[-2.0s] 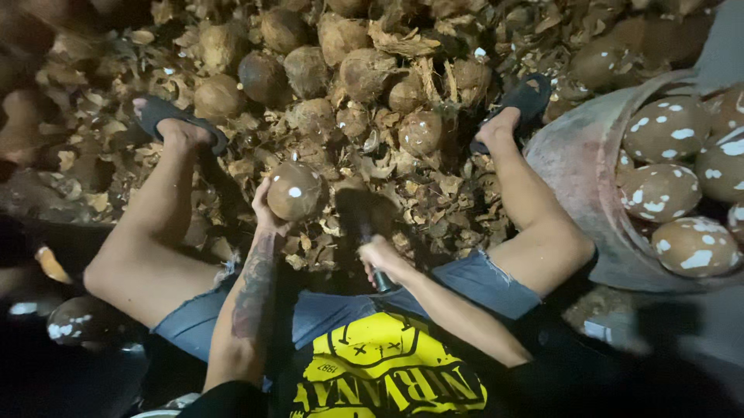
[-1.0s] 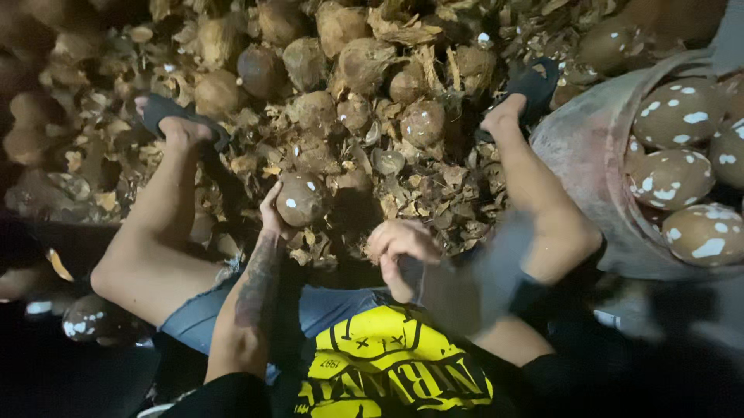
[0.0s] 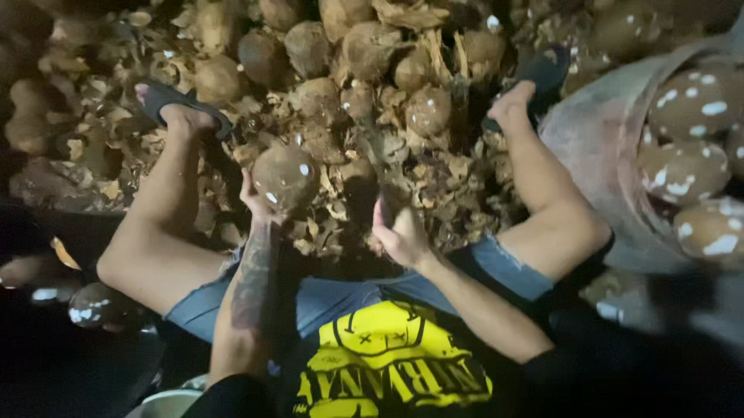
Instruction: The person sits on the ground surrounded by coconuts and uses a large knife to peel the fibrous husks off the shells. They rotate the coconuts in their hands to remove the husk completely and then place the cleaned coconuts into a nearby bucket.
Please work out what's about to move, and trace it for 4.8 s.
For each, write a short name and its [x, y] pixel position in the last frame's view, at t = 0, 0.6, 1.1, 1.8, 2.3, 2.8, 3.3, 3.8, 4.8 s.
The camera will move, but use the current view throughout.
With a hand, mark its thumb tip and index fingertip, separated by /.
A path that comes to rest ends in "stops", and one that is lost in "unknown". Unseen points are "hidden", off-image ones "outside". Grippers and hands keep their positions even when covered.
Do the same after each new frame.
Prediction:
large curved knife: [378, 168] [337, 202] [353, 196] [379, 180] [370, 202] [346, 208] [447, 257] [387, 160] [351, 216]
peeled coconut with white spots: [285, 176] [295, 185] [306, 187] [286, 175] [282, 179] [301, 185] [294, 179] [289, 184] [285, 181]
left hand: [251, 165]/[275, 160] [258, 172]/[275, 162] [259, 179]/[292, 165] [255, 173]/[273, 170] [242, 178]/[266, 161] [263, 177]/[285, 168] [260, 176]/[278, 168] [250, 167]/[282, 159] [248, 178]/[273, 166]
right hand: [369, 230]/[377, 253] [354, 271]/[360, 278] [365, 251]/[370, 266] [377, 235]/[380, 241] [373, 247]/[376, 258] [359, 255]/[366, 261] [371, 292]/[375, 297] [375, 223]/[377, 248] [353, 252]/[364, 265]

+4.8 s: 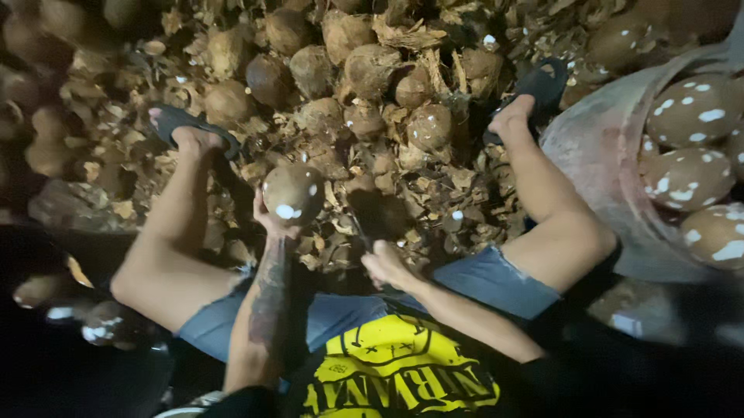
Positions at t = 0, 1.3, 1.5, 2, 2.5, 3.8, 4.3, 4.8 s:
large curved knife: [358, 226] [328, 217] [353, 275] [381, 180] [372, 175] [366, 219] [384, 201] [382, 113]
peeled coconut with white spots: [293, 194] [300, 195] [306, 202] [311, 200] [304, 195] [313, 202] [314, 195] [314, 188]
left hand: [258, 191]/[282, 180] [268, 190]/[295, 182] [277, 187]/[300, 185] [280, 189]/[299, 185] [271, 187]/[290, 181] [283, 191]/[306, 190] [286, 185]/[308, 186] [288, 183]/[306, 180]
right hand: [361, 262]/[372, 276] [365, 270]/[376, 266] [368, 308]/[365, 271] [376, 255]/[387, 257] [380, 242]/[388, 247] [360, 261]/[376, 258] [384, 266]/[383, 257] [385, 195]/[394, 191]

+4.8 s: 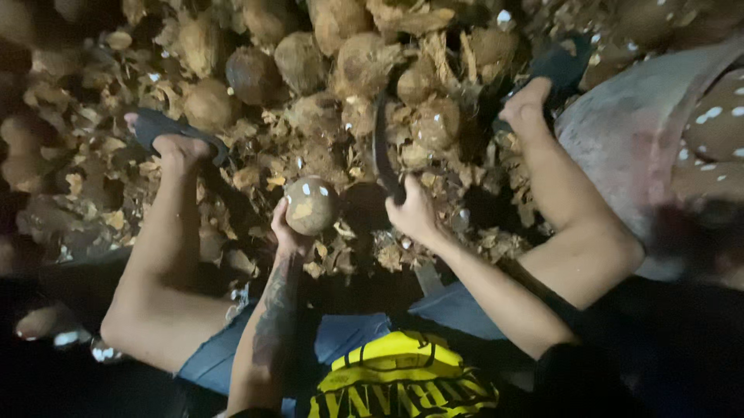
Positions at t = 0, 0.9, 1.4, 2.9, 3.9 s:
large curved knife: [381, 145] [396, 37] [493, 164] stops
peeled coconut with white spots: [309, 206] [309, 213] [307, 186] [260, 96] [113, 359]
left hand: [281, 200]/[300, 192] [288, 202]/[304, 195] [277, 156]/[295, 149] [207, 90]/[258, 101] [88, 71]/[172, 58]
right hand: [386, 206]/[396, 201] [403, 92]/[414, 71] [334, 166]/[343, 154] [282, 112]/[293, 76] [328, 33]/[315, 17]

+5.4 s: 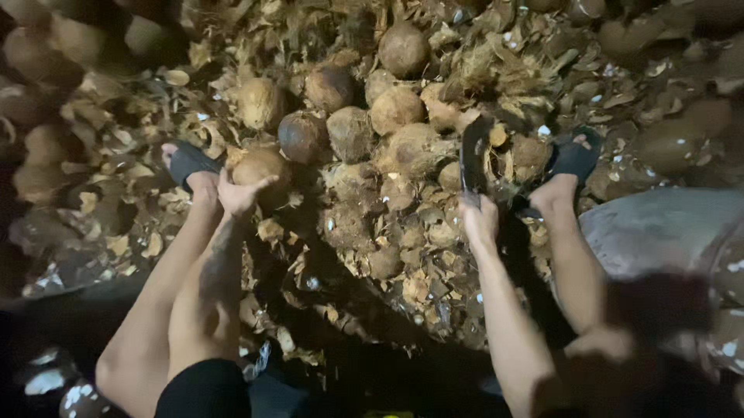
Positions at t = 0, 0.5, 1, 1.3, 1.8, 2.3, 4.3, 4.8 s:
large curved knife: [471, 157] [504, 178] [377, 227] [411, 179] [403, 144] outside [349, 240] [348, 238]
tan fibrous coconut: [260, 173] [307, 199] [308, 205] [326, 210] [348, 231] [333, 217] [311, 208] [316, 203]
tuft of coconut husk: hidden [343, 192] [356, 201] [365, 207] [368, 210] [546, 52] hidden hidden
left hand: [254, 165]/[260, 163] [263, 190]/[293, 176] [279, 201]/[295, 192] [301, 190]/[328, 178] [351, 204]/[364, 191] [312, 204]/[334, 195] [289, 197]/[304, 188] [287, 194]/[306, 182]
right hand: [464, 208]/[463, 209] [437, 246]/[448, 248] [368, 262]/[372, 268] [356, 220]/[374, 186] [356, 224]/[367, 216] [519, 57]/[520, 54] [400, 280]/[400, 285] [354, 298]/[359, 296]

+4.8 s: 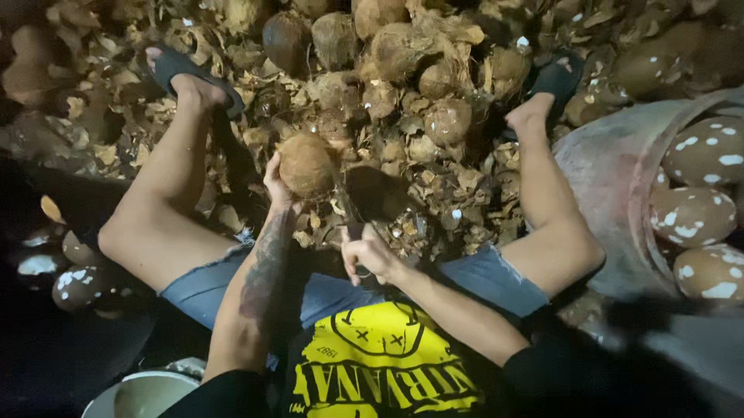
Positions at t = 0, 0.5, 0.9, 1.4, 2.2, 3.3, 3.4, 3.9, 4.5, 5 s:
large curved knife: [345, 203] [349, 192] [426, 282] [471, 238] [396, 254] [423, 277] [351, 209] [341, 204] [344, 204] [409, 252]
right hand: [348, 266]/[353, 263] [365, 249]/[368, 257] [364, 254]/[365, 250] [387, 266]/[387, 242] [364, 249]/[369, 254] [373, 246]/[381, 248] [369, 254]/[377, 259] [372, 241]/[380, 250] [358, 246]/[367, 253] [362, 241]/[365, 252]

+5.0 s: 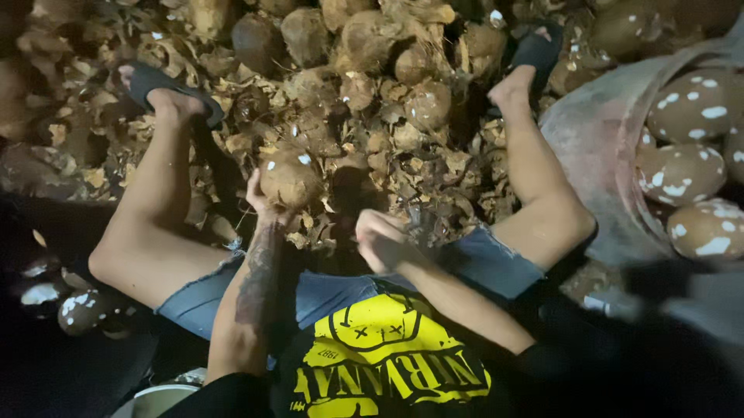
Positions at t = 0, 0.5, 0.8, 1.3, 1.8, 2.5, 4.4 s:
large curved knife: [401, 246] [350, 163] [485, 291] [347, 211] [342, 205] [422, 275] [338, 205]
left hand: [255, 170]/[280, 157] [257, 179]/[268, 164] [258, 164]/[271, 158] [286, 167]/[280, 146] [260, 156]/[283, 150] [270, 159]/[291, 156] [268, 157]/[288, 149]
right hand: [353, 240]/[358, 251] [341, 234]/[345, 240] [365, 235]/[370, 238] [350, 264]/[362, 279] [356, 244]/[364, 253] [368, 264]/[374, 267] [351, 248]/[357, 253]

